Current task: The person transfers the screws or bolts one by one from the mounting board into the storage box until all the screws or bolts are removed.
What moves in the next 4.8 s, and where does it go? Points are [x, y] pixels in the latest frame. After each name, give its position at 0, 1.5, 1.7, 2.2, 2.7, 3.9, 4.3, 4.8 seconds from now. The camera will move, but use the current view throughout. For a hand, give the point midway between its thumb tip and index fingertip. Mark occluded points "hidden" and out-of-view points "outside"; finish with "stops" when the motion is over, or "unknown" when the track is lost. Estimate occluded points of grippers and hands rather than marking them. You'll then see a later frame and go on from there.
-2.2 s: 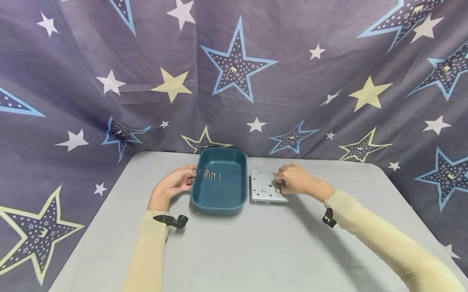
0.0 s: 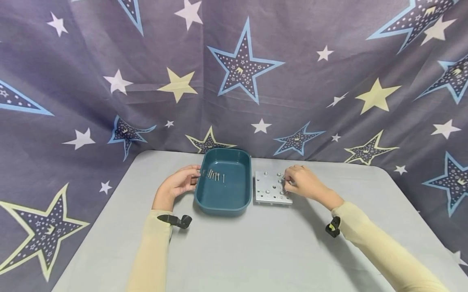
small silver screw: [284, 182] [280, 173] [277, 166] [265, 159] [250, 155] [229, 165] [229, 169] [229, 174]
right hand: [282, 182] [280, 172] [276, 169] [265, 161] [251, 156] [223, 159] [223, 163] [224, 168]

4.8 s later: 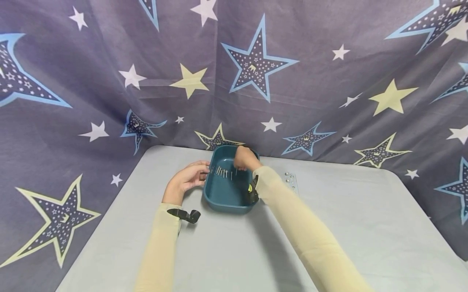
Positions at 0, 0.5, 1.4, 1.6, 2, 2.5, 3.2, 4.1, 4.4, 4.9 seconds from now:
right hand: [233, 166] [231, 170] [231, 169] [230, 169] [231, 169] [230, 167] [237, 148] [282, 149] [289, 157] [289, 168]

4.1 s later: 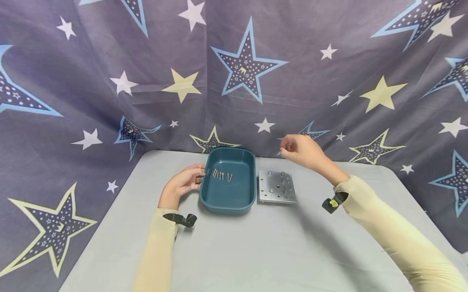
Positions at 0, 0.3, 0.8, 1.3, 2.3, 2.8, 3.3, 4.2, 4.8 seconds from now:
right hand: [276, 150] [283, 157] [284, 168] [284, 174] stops

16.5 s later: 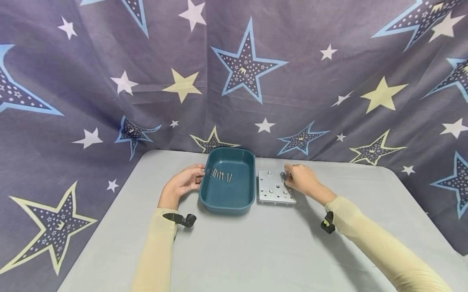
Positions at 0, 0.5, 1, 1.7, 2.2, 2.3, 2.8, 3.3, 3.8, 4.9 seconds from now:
small silver screw: [287, 177] [286, 177] [287, 174] [281, 163] [272, 157] [269, 156] [255, 154] [240, 156] [234, 166] [234, 178]
right hand: [283, 178] [284, 178] [283, 176] [277, 162] [267, 156] [265, 156] [251, 151] [235, 152] [228, 163] [229, 174]

